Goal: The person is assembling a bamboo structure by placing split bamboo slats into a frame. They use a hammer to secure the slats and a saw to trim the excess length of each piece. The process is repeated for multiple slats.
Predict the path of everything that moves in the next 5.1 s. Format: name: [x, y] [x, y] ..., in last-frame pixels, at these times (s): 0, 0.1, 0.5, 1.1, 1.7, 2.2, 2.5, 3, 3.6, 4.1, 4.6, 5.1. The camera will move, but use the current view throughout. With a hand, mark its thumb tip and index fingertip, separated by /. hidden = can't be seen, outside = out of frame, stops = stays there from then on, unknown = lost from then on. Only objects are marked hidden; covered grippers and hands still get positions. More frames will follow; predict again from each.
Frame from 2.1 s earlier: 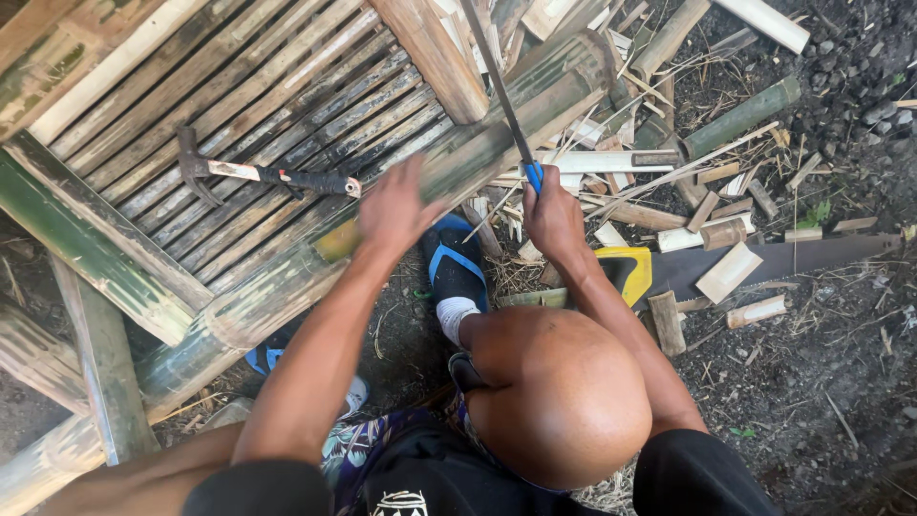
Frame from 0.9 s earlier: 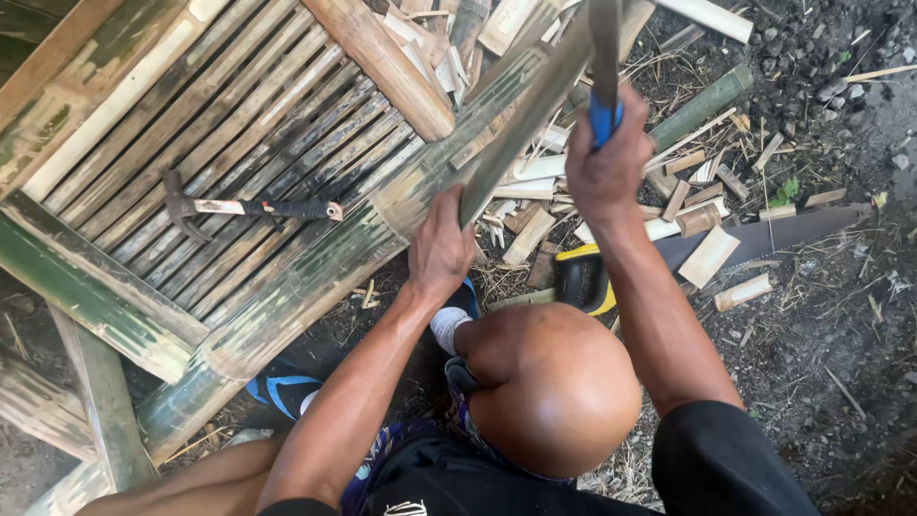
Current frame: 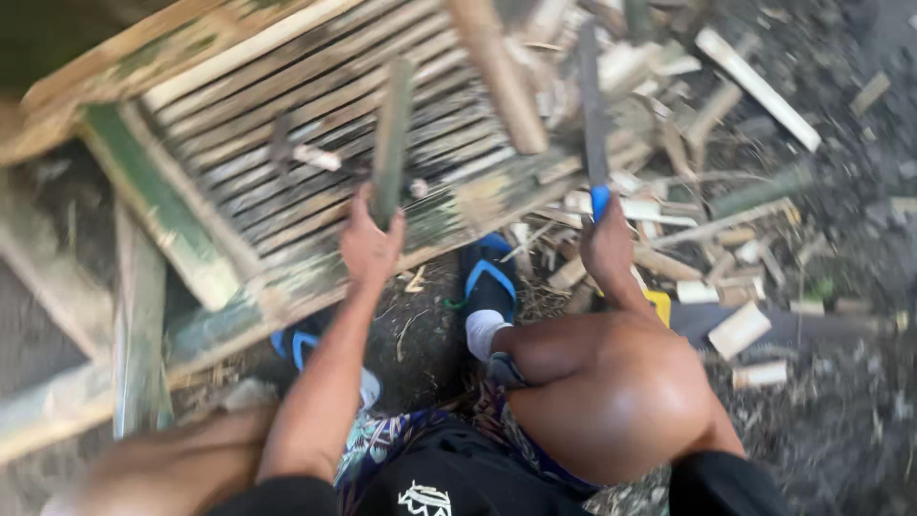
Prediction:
machete with blue handle: [593, 129] [602, 138] [576, 123] [566, 145] stops
claw hammer: [337, 163] [337, 163] [337, 163] [337, 163] [335, 167] [347, 271] [347, 295] [326, 297] [335, 296] [349, 281] [339, 287] [342, 285]
green bamboo slat: [391, 140] [273, 145] [198, 171] [230, 166] [250, 180] stops
left hand: [398, 213]/[367, 186] [313, 207]/[268, 189] [257, 226]/[199, 219] [243, 416]/[240, 425] [254, 437]/[246, 436] [273, 270]/[272, 264] [289, 268]/[287, 263] [285, 267]/[289, 263] [266, 267]/[263, 224] [258, 287]/[247, 260] [273, 419]/[252, 414] [283, 417]/[281, 415]
right hand: [587, 222]/[613, 195] [589, 234]/[615, 206] [533, 168]/[532, 150] [263, 244]/[258, 211] [357, 183]/[354, 148] [369, 292]/[375, 291] [364, 310]/[369, 300] [351, 311]/[357, 299] [356, 310]/[360, 292] [367, 295]/[378, 287] [353, 300]/[364, 291] [356, 299]/[366, 288]

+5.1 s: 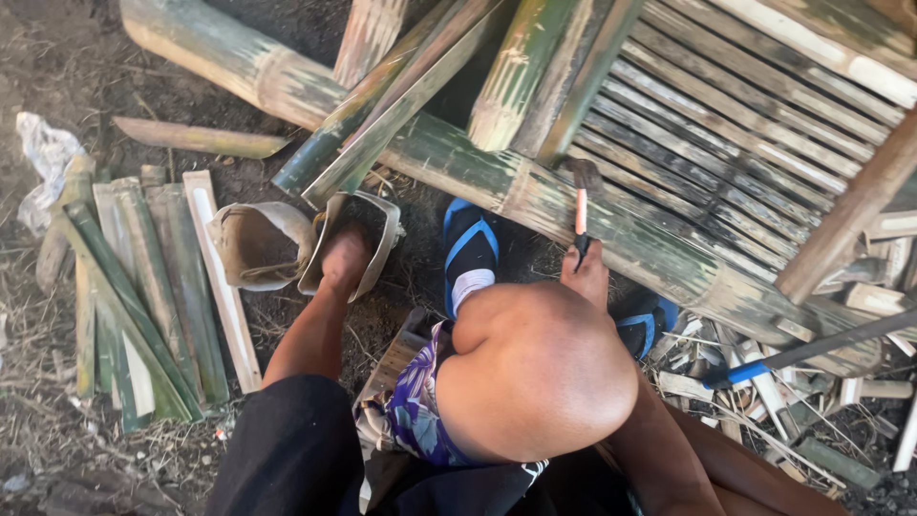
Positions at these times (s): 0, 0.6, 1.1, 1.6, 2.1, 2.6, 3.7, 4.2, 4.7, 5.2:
claw hammer: [582, 229] [639, 169] [687, 69] [719, 59] [733, 26] [716, 19] [714, 24] [713, 23] [733, 26] [776, 159]
left hand: [365, 236]/[362, 232] [493, 148]/[493, 139] outside outside outside outside [653, 7]/outside [651, 9]/outside [649, 9]/outside [514, 39]/[515, 15]
right hand: [573, 247]/[583, 247] [629, 190]/[620, 193] [682, 95]/[663, 95] [712, 81]/[724, 82] [720, 45]/[734, 41] [707, 37]/[714, 39] [707, 47]/[722, 41] [711, 45]/[726, 39] [716, 38]/[726, 28] [762, 178]/[794, 177]

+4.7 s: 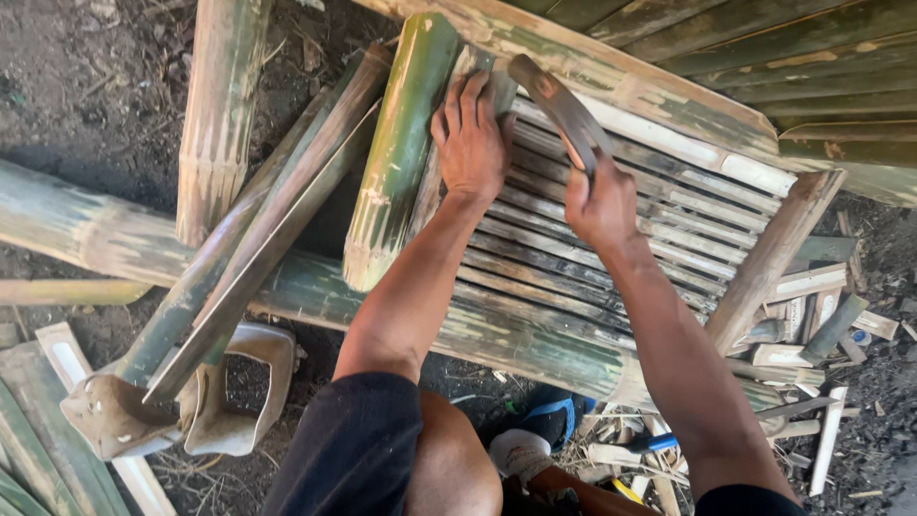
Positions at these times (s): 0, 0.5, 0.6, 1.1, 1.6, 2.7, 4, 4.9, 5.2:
machete with blue handle: [762, 414] [762, 414] [762, 414] [762, 414] [762, 414] [762, 414] [772, 450] [729, 405] [768, 449]
claw hammer: [585, 155] [659, 247] [658, 259] [660, 296] stops
pale olive bamboo slat: [268, 255] [268, 255] [263, 246] [316, 227] [491, 226] [473, 238] [579, 289] [610, 353] [640, 368]
left hand: [508, 119]/[488, 87] [364, 175]/[358, 153] [307, 217]/[294, 186] [336, 299]/[310, 234] [481, 266]/[511, 278] [466, 299]/[485, 272] [650, 348]/[635, 315] [589, 395]/[607, 347] [574, 422]/[584, 389]
right hand: [572, 163]/[582, 149] [648, 265]/[677, 263] [645, 278]/[675, 272] [581, 301]/[601, 283] [477, 371]/[460, 366] [460, 362]/[453, 370] [665, 450]/[678, 441] [652, 433]/[667, 431] [683, 457]/[703, 454]

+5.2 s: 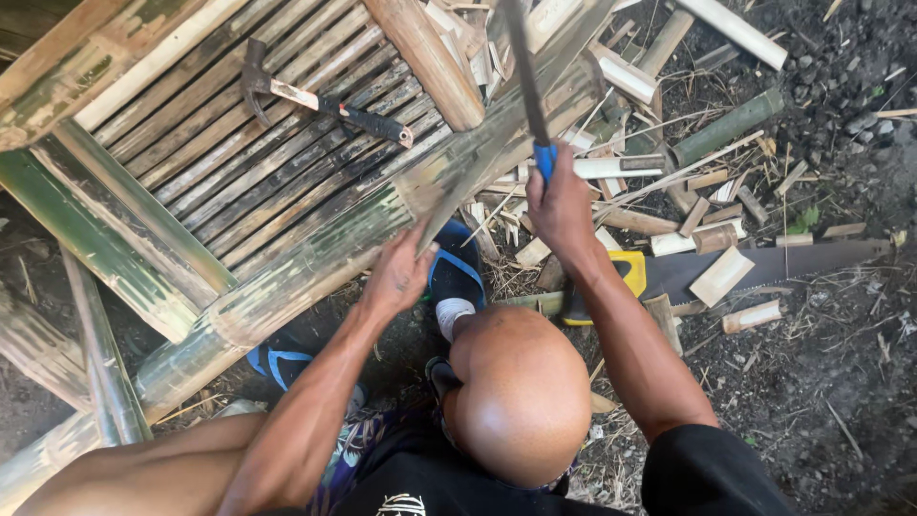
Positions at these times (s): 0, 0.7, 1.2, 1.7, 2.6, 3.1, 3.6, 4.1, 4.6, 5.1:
machete with blue handle: [527, 86] [553, 65] [598, 43] [567, 82] [550, 154] stops
pale olive bamboo slat: [494, 143] [510, 133] [530, 106] [471, 158] [247, 190] [185, 253] [176, 203] [236, 175] [252, 176] [254, 170]
left hand: [432, 250]/[422, 218] [472, 227]/[468, 203] [484, 224]/[480, 196] [452, 225]/[423, 182] [200, 255]/[179, 209] [189, 359]/[156, 342] [288, 431]/[280, 429] [303, 425]/[300, 425] [276, 445]/[272, 442] [282, 271]/[282, 264]
right hand: [537, 173]/[552, 150] [559, 132]/[578, 117] [588, 107]/[613, 92] [572, 166]/[580, 168] [439, 92]/[416, 57] [250, 241]/[245, 202] [235, 258]/[222, 221] [268, 229]/[262, 180] [270, 215]/[270, 187] [328, 116]/[322, 80]

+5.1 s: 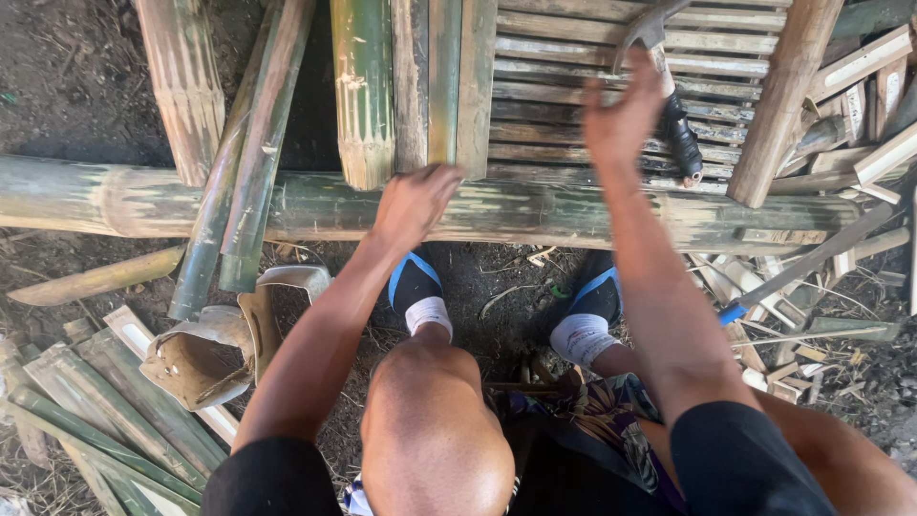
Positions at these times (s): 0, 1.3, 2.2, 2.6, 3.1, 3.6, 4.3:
claw hammer: [668, 92] [534, 247] [535, 256] [509, 249] [501, 273] [511, 231] [537, 34]
left hand: [455, 184]/[458, 177] [460, 175]/[494, 150] [444, 162]/[495, 117] [354, 221]/[353, 211] [292, 313]/[297, 311] [289, 327]/[288, 321] outside
right hand: [594, 82]/[631, 53] [525, 264]/[534, 244] [522, 262]/[534, 242] [506, 250]/[521, 245] [499, 273]/[501, 255] [515, 231]/[510, 233] [540, 52]/[523, 63]

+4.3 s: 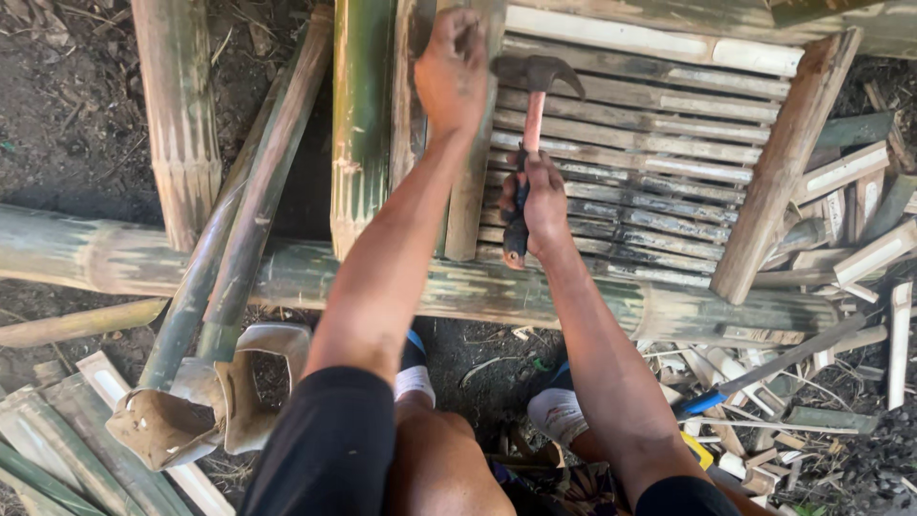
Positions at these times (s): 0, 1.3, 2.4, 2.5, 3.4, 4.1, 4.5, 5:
claw hammer: [530, 151] [532, 86] [537, 113] [497, 157] [399, 222] stops
narrow brownish bamboo slat: [268, 186] [268, 186] [268, 186] [268, 186] [416, 166] [479, 186] [468, 190] [471, 193]
left hand: [475, 27]/[466, 14] [492, 79]/[467, 42] [444, 98]/[443, 71] [371, 123]/[371, 96] [406, 209]/[447, 201] [498, 181]/[507, 180] [473, 272]/[492, 244] [478, 273]/[485, 241]
right hand: [532, 156]/[515, 163] [526, 100]/[532, 103] [525, 132]/[533, 135] [489, 184]/[498, 171] [545, 300]/[535, 283] [478, 326]/[476, 326] [472, 324]/[470, 328] [532, 325]/[541, 338]

